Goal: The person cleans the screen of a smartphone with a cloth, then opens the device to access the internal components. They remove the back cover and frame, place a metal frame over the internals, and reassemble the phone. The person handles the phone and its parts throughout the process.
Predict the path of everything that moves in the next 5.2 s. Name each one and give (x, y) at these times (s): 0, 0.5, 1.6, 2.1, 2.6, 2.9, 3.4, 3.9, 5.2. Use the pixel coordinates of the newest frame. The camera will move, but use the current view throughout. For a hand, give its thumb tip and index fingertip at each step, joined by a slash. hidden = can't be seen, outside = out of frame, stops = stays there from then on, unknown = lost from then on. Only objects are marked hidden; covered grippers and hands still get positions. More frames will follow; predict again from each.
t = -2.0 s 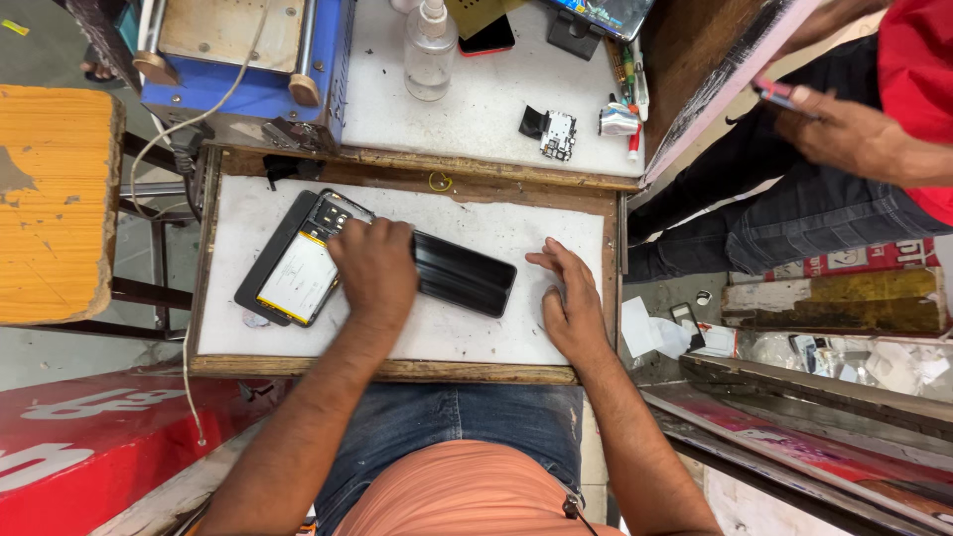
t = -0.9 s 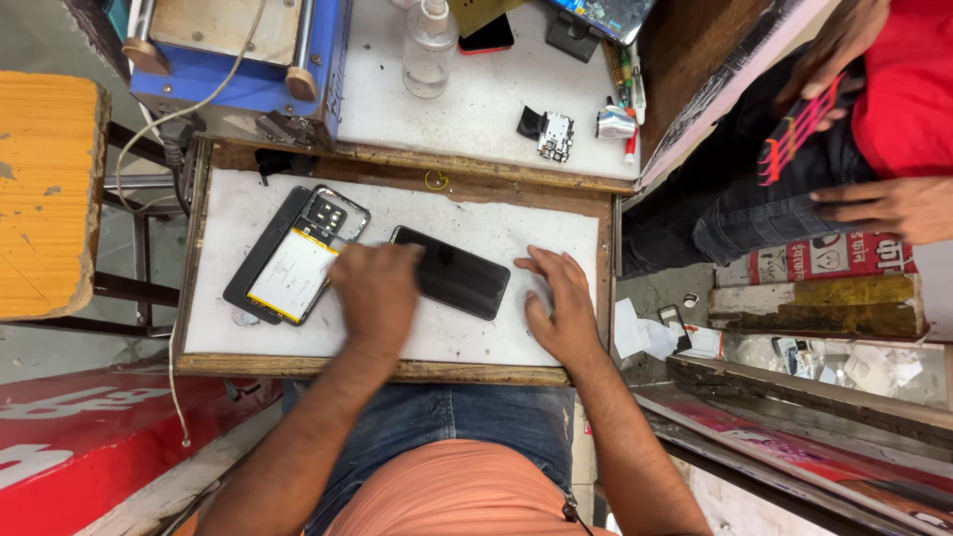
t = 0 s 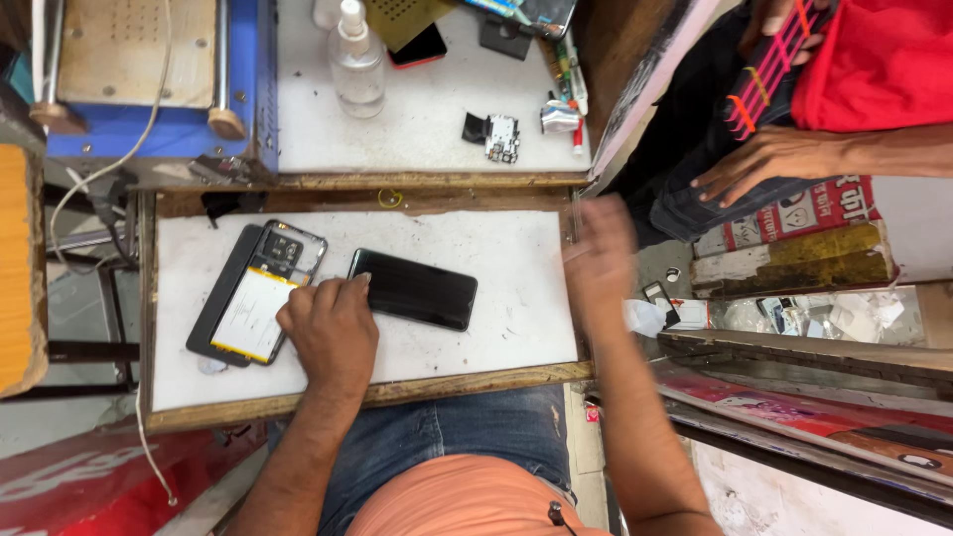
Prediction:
small white cleaning cloth: hidden hidden hidden (388, 284) (402, 281) (400, 283) (396, 285) hidden outside
left hand: (365, 288)/(366, 279) (440, 312)/(442, 297) (464, 321)/(469, 307) (389, 294)/(390, 280) (398, 296)/(401, 280) (358, 285)/(356, 274) (393, 293)/(389, 291) (454, 304)/(466, 289) outside
right hand: (570, 241)/(581, 192) (696, 184)/(725, 164) (487, 296)/(481, 252) (482, 296)/(478, 254) (499, 290)/(512, 244) (695, 261)/(773, 240) (526, 284)/(541, 239) (514, 244)/(521, 190) (296, 58)/outside

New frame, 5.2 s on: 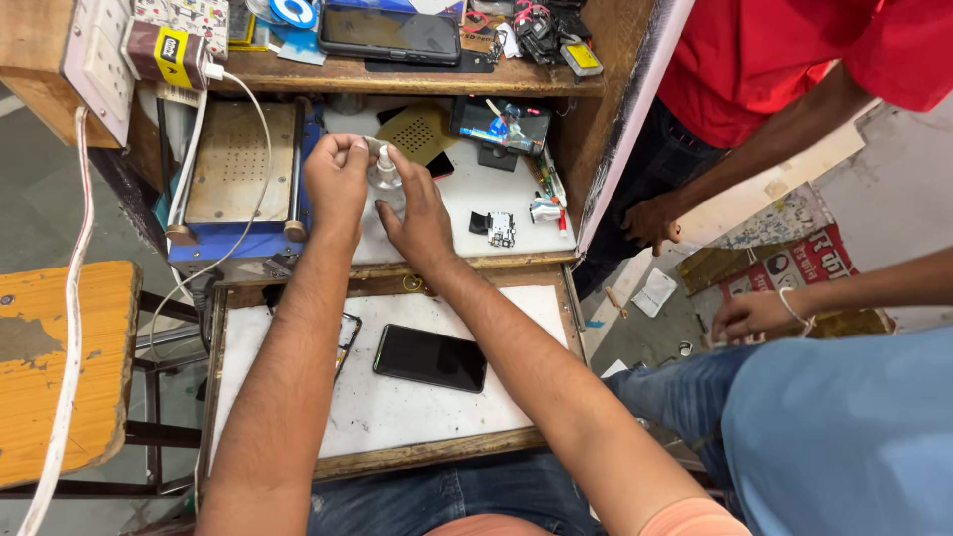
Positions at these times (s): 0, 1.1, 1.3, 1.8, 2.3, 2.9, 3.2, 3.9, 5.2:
small white cleaning cloth: (368, 144) (377, 148) (361, 216) (328, 353) (381, 353) (402, 344) (449, 342) hidden (416, 360)
clear spray bottle: (386, 177) (396, 187) (390, 180) (358, 185) stops
left hand: (370, 99)/(375, 103) (383, 112)/(386, 111) (367, 126)/(358, 131) (343, 354)/(336, 357) (378, 362)/(374, 355) (403, 348)/(404, 341) (447, 351)/(452, 343) (394, 335)/(400, 326) (413, 376)/(417, 358)
right hand: (353, 184)/(370, 93) (359, 181)/(369, 105) (350, 176)/(370, 88) (402, 263)/(403, 202) (499, 381)/(504, 336) (483, 400)/(488, 336) (483, 400)/(490, 334) (481, 401)/(492, 333) (503, 376)/(492, 329)

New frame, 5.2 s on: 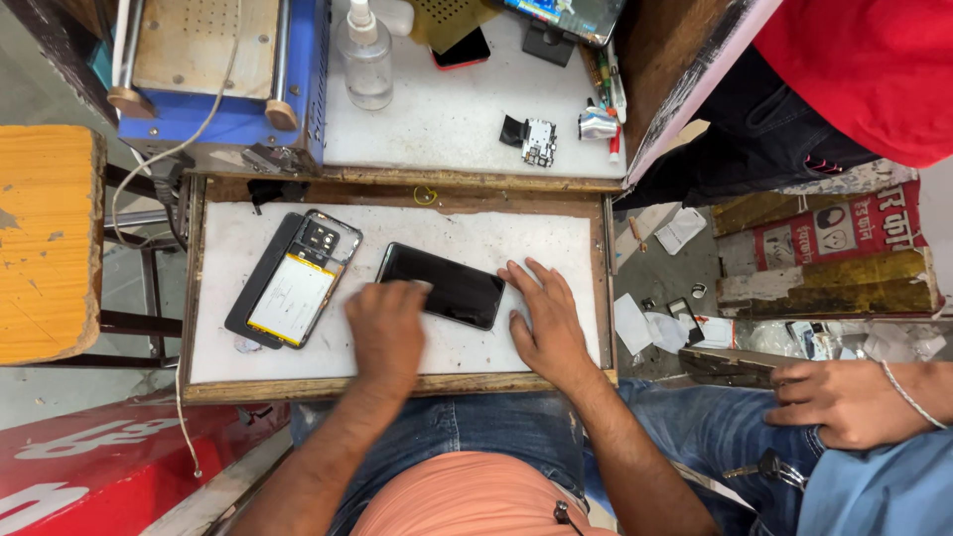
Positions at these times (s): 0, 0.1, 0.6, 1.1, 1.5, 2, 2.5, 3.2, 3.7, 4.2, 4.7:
small white cleaning cloth: (421, 286) (428, 286) (458, 286) hidden hidden hidden hidden hidden hidden hidden hidden
left hand: (417, 302)/(423, 283) (476, 324)/(483, 307) (449, 301)/(454, 285) (435, 276)/(439, 254) (405, 258)/(412, 246) (436, 272)/(447, 256) (501, 296)/(512, 282) (498, 296)/(504, 279) (459, 270)/(470, 265) (393, 246)/(397, 241) (440, 318)/(443, 303)
right hand: (517, 315)/(512, 263) (522, 312)/(515, 262) (531, 313)/(520, 260) (534, 312)/(524, 260) (534, 311)/(524, 259) (531, 312)/(521, 259) (522, 319)/(516, 264) (493, 337)/(509, 267) (548, 270)/(589, 196) (484, 341)/(503, 271) (517, 333)/(520, 267)

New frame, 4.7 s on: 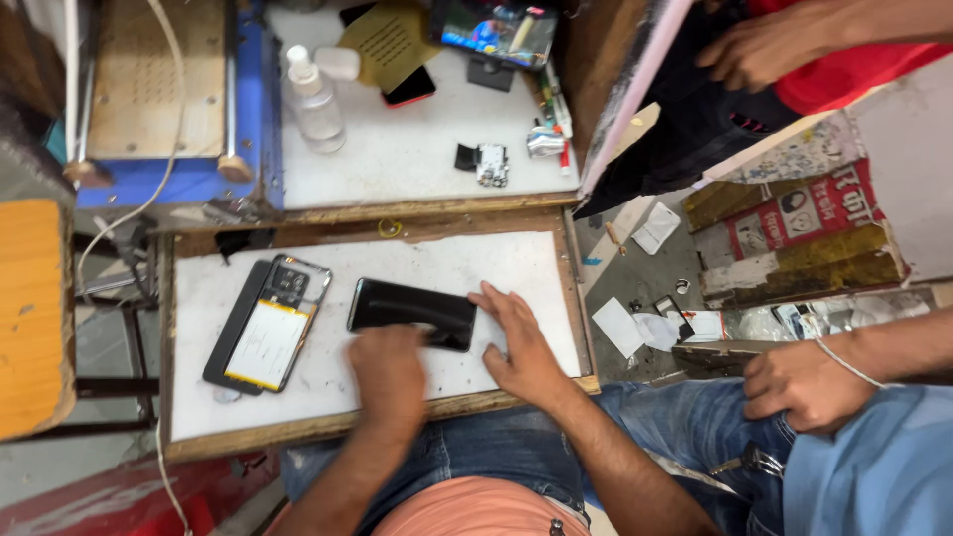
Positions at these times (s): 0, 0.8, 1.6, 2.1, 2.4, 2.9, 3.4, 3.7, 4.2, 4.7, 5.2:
small white cleaning cloth: hidden hidden hidden (467, 336) (449, 361) (447, 375) (441, 383) (434, 361) hidden hidden hidden
left hand: (416, 344)/(418, 329) (464, 353)/(476, 335) (376, 291)/(380, 280) (463, 342)/(465, 330) (444, 361)/(443, 355) (447, 380)/(440, 368) (439, 391)/(433, 387) (422, 369)/(421, 375) (467, 315)/(474, 300) (391, 288)/(392, 285) (371, 284)/(367, 282)
right hand: (494, 350)/(487, 286) (515, 338)/(515, 274) (510, 337)/(503, 277) (494, 340)/(482, 312) (456, 370)/(463, 361) (447, 388)/(461, 377) (449, 379)/(448, 353) (441, 377)/(449, 359) (471, 361)/(476, 293) stops

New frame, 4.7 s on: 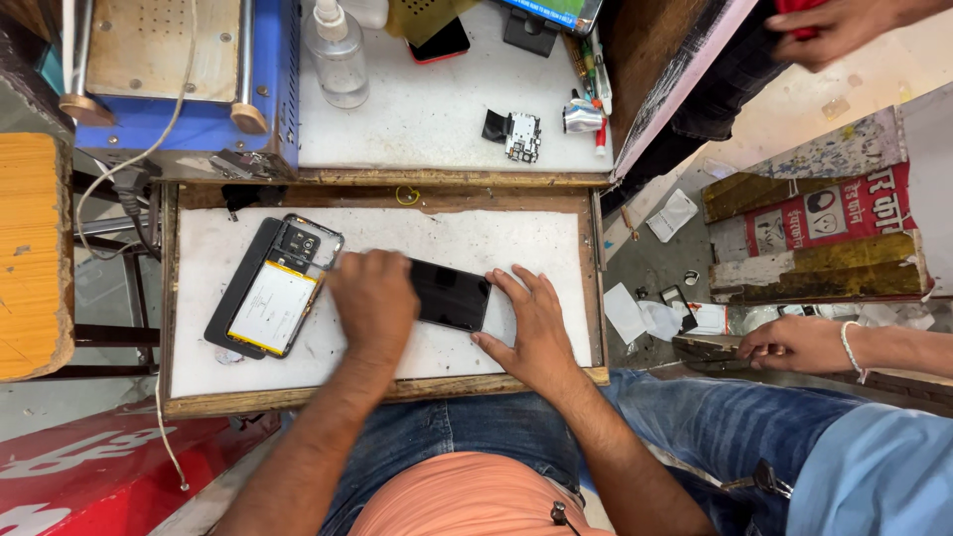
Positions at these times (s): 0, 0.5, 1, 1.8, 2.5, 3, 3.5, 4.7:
left hand: (405, 261)/(406, 258) (384, 255)/(381, 252) (384, 254)/(380, 252) (449, 290)/(458, 275) (430, 270)/(431, 267) (460, 307)/(463, 297) (412, 312)/(414, 300) (379, 294)/(374, 287)

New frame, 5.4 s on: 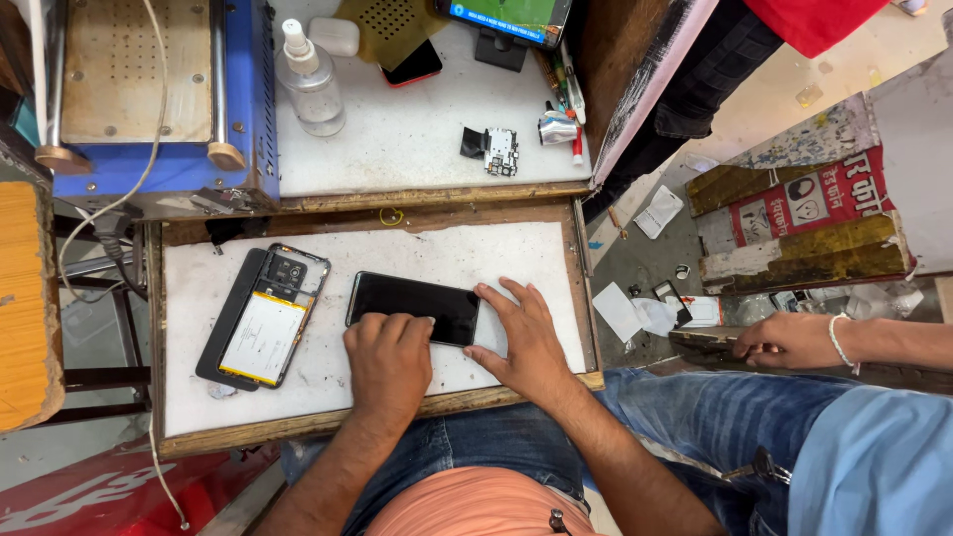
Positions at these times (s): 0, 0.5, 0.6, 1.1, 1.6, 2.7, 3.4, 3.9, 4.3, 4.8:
left hand: (427, 329)/(427, 320) (420, 330)/(426, 314) (453, 341)/(459, 328) (426, 324)/(425, 316) (410, 321)/(407, 314) (394, 311)/(389, 306) (449, 338)/(448, 328) (460, 345)/(463, 328) (390, 292)/(384, 303) (360, 281)/(355, 281)

